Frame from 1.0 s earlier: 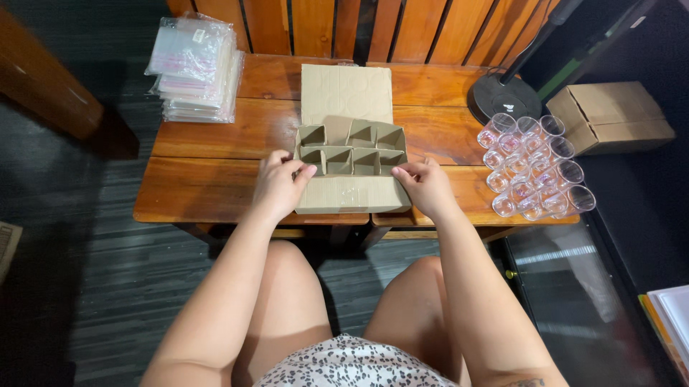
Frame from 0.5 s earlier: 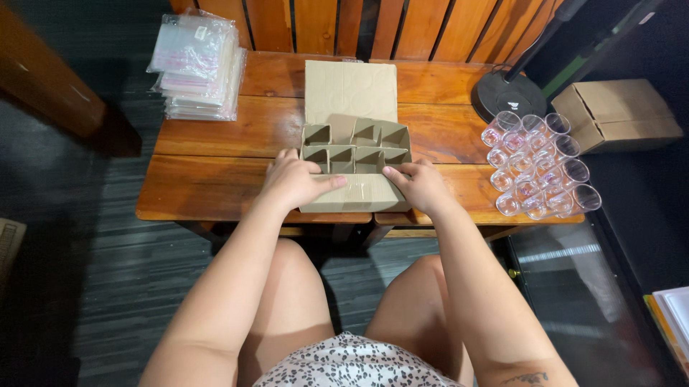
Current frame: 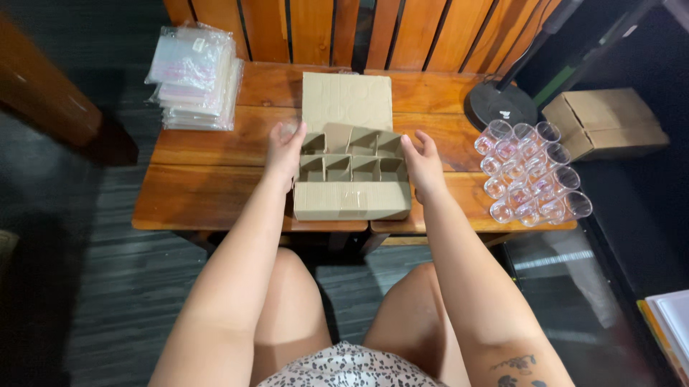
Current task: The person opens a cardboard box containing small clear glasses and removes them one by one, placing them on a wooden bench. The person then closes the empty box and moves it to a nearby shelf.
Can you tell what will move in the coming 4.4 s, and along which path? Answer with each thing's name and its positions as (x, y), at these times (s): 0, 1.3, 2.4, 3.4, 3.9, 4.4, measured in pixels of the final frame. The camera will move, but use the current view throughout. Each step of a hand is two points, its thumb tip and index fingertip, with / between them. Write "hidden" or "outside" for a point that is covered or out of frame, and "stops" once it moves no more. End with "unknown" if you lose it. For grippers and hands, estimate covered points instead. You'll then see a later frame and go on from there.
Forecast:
cardboard box with dividers: (351, 167) (350, 183) (376, 193) (585, 152) (650, 117) (655, 109)
left hand: (308, 120)/(278, 126) (320, 176)/(289, 162) (346, 214)/(296, 196) (523, 180)/(486, 142) (609, 127)/(573, 98) (640, 103)/(611, 77)
right hand: (404, 141)/(420, 139) (413, 189)/(416, 183) (362, 259)/(389, 255) (558, 238)/(579, 230) (645, 175)/(648, 176) (635, 156)/(652, 150)

